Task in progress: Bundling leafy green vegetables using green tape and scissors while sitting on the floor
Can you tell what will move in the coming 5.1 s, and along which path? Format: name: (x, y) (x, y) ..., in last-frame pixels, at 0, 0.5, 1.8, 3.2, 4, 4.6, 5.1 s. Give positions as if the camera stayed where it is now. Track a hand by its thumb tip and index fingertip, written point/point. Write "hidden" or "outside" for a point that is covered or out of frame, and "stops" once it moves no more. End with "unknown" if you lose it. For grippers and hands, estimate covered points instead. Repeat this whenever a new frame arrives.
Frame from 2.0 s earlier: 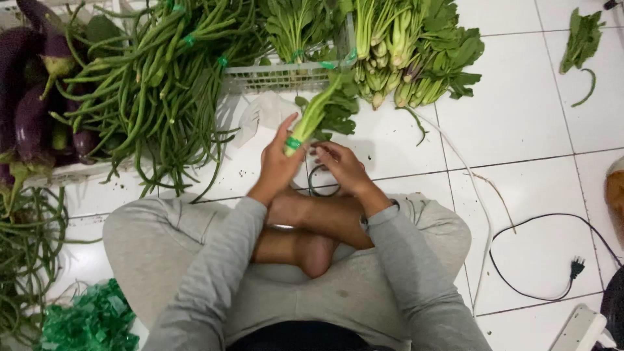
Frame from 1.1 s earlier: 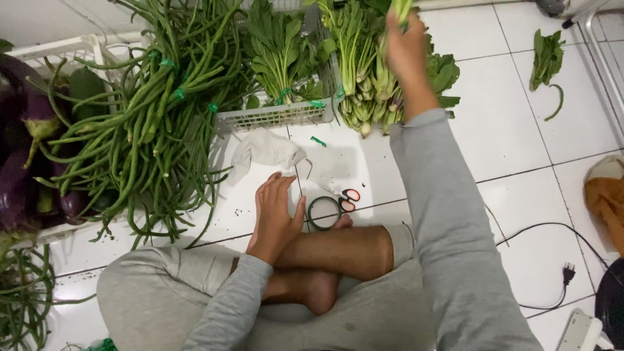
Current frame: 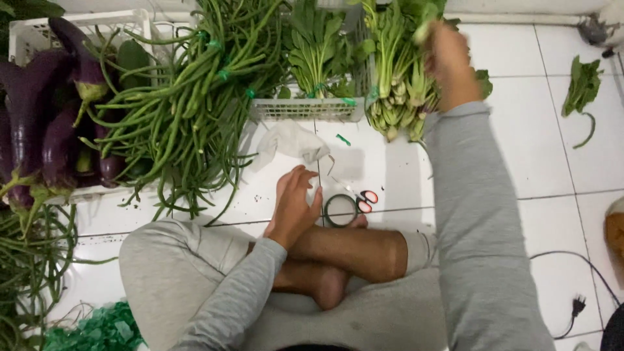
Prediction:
taped bundle of leafy greens: (427, 20) hidden (317, 56) stops
roll of green tape: (340, 210) (340, 210) (358, 215) (191, 324) (307, 151) (309, 172) (308, 186)
left hand: (319, 189)/(317, 174) (319, 187)/(317, 173) (331, 256)/(311, 258) (200, 295)/(203, 290) (298, 138)/(293, 141) (295, 161)/(294, 162) (291, 166)/(284, 163)

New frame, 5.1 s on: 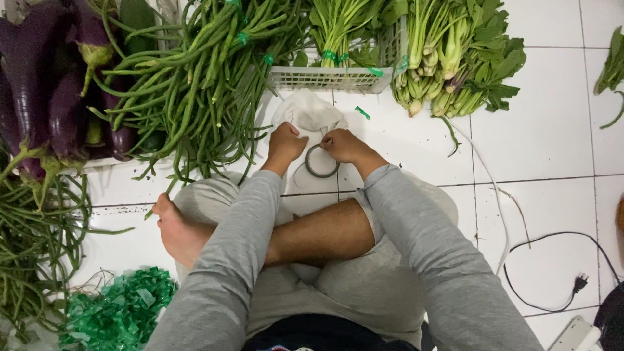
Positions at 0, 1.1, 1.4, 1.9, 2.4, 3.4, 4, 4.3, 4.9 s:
bunch of leafy greens: hidden hidden hidden hidden (446, 24) outside (298, 79) (297, 85) (327, 73)
roll of green tape: (322, 161) (337, 142) (327, 149) (326, 158) stops
left hand: (305, 140)/(296, 136) (127, 243)/(153, 211) (187, 200)/(207, 185) (337, 125)/(332, 121) (353, 143)/(344, 141) (348, 133)/(343, 127) (326, 86)/(342, 97) (328, 102)/(325, 109) (342, 114)/(338, 111)
right hand: (322, 143)/(322, 142) (350, 131)/(343, 127) (340, 140)/(334, 135) (371, 108)/(367, 102) (423, 41)/(435, 47) (434, 3)/(421, 1) (316, 122)/(316, 115) (366, 102)/(359, 106) (416, 47)/(422, 52)

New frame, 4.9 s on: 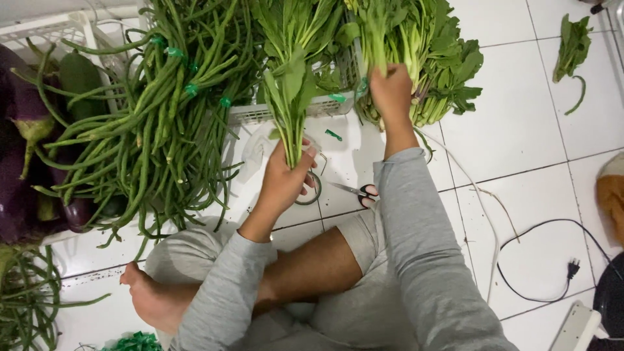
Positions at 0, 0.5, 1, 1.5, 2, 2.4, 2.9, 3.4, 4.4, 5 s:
bunch of leafy greens: (291, 112) (277, 120) (264, 111) (256, 112) (267, 109) (272, 101) (285, 110) (281, 105) (291, 116) (292, 119)
roll of green tape: (307, 188) (307, 188) (307, 188) (307, 188) (305, 186) (300, 172) (299, 169) (292, 159) (293, 170) (306, 172)
left hand: (312, 151)/(308, 146) (300, 141)/(292, 138) (286, 121)/(293, 123) (283, 136)/(278, 136) (292, 148)/(285, 136) (290, 149)/(279, 146) (290, 160)/(275, 151) (284, 152)/(271, 143) (281, 162)/(275, 153) (278, 164)/(272, 153)
right hand: (378, 69)/(385, 73) (404, 28)/(398, 28) (289, 154)/(290, 132) (307, 134)/(303, 135) (314, 175)/(317, 168) (302, 186)/(305, 179) (296, 180)/(298, 176) (292, 173)/(292, 167) (285, 178)/(281, 167) (293, 166)/(290, 163)

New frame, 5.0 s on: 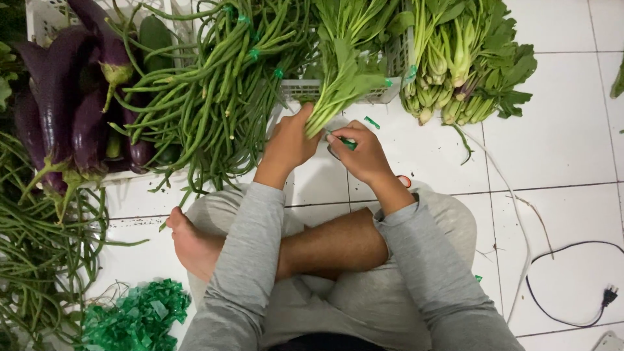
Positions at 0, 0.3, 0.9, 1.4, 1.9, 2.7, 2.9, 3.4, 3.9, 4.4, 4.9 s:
bunch of leafy greens: (337, 93) (346, 96) (346, 93) (344, 92) (348, 91) (352, 87) (352, 88) (362, 106) (355, 87) stops
roll of green tape: (343, 145) (341, 150) (344, 146) (344, 147) (346, 158) (348, 142) (345, 151) (352, 144) (351, 132) (348, 132) (353, 138)
left hand: (318, 135)/(313, 123) (318, 138)/(314, 122) (328, 135)/(319, 129) (321, 133)/(316, 123) (321, 136)/(320, 124) (332, 130)/(328, 113) (333, 135)/(330, 114) (328, 148)/(332, 131) (343, 138)/(333, 112) (340, 120)/(323, 118) (340, 118)/(323, 112)
right hand: (331, 139)/(329, 137) (330, 136)/(328, 137) (332, 131)/(332, 138) (336, 133)/(330, 138) (338, 136)/(332, 138) (335, 130)/(335, 147) (335, 132)/(343, 156) (334, 137)/(335, 143) (350, 124)/(347, 134) (350, 137)/(340, 128) (345, 134)/(337, 126)

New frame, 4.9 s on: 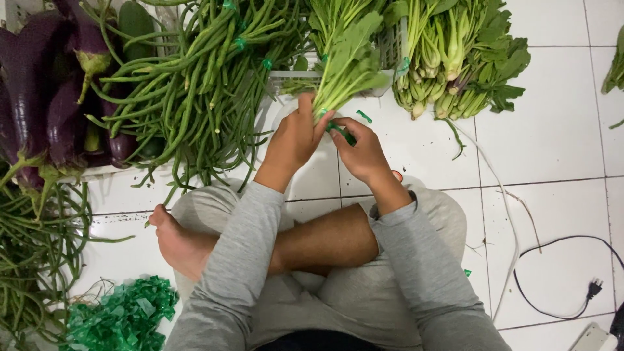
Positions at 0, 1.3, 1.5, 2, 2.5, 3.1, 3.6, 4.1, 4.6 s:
bunch of leafy greens: (342, 78) (374, 95) (381, 72) (384, 65) (373, 97) (379, 68) (383, 75) (371, 82) (378, 85)
roll of green tape: (343, 134) (329, 94) (340, 95) (342, 95) (359, 89) (355, 94) (360, 105) (356, 121) (369, 121)
left hand: (330, 112)/(312, 106) (349, 129)/(344, 112) (353, 138)/(351, 124) (361, 135)/(356, 122) (363, 142)/(349, 131) (357, 134)/(335, 131) (340, 127)/(336, 112) (330, 119)/(332, 116) (338, 121)/(349, 120)
right hand: (335, 129)/(327, 120) (366, 117)/(363, 137) (344, 100)/(355, 86) (351, 81)/(354, 87) (358, 75)/(357, 92) (352, 79)/(369, 105) (364, 99)/(367, 90) (363, 120)/(369, 106) (386, 126)/(384, 106)

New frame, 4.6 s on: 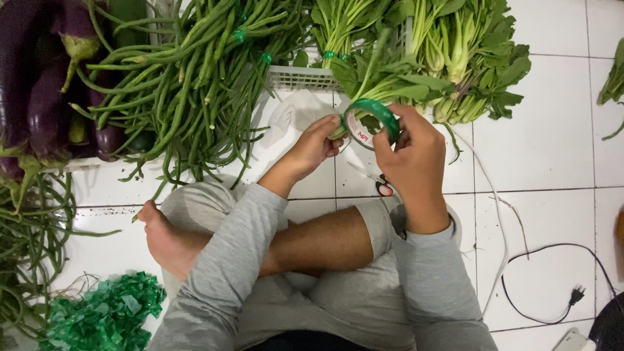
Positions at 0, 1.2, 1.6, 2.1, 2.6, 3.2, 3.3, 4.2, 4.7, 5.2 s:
bunch of leafy greens: (380, 86) (361, 72) (361, 78) (363, 90) (360, 94) (361, 113) (359, 115) (359, 128) stops
roll of green tape: (371, 124) (357, 145) (341, 138) (339, 145) (326, 153) (325, 170) (325, 172) (324, 180) stops
scissors with black and orange handles: (377, 181) (377, 181) (377, 181) (378, 174) (365, 151) (379, 164) (376, 163) (371, 163) (367, 163) (381, 166)
left hand: (337, 120)/(348, 119) (341, 116)/(334, 114) (334, 116)/(327, 107) (336, 123)/(323, 104) (335, 132)/(324, 115) (330, 176)/(320, 135) (329, 178)/(320, 137) (336, 181)/(328, 142) stops
right hand: (389, 131)/(388, 110) (357, 155)/(351, 144) (346, 151)/(343, 142) (387, 184)/(394, 175) (378, 158)/(384, 146) (383, 170)/(383, 155) (379, 167)/(380, 154) (366, 167)/(372, 156) (365, 168)/(369, 157) (384, 171)/(388, 162)

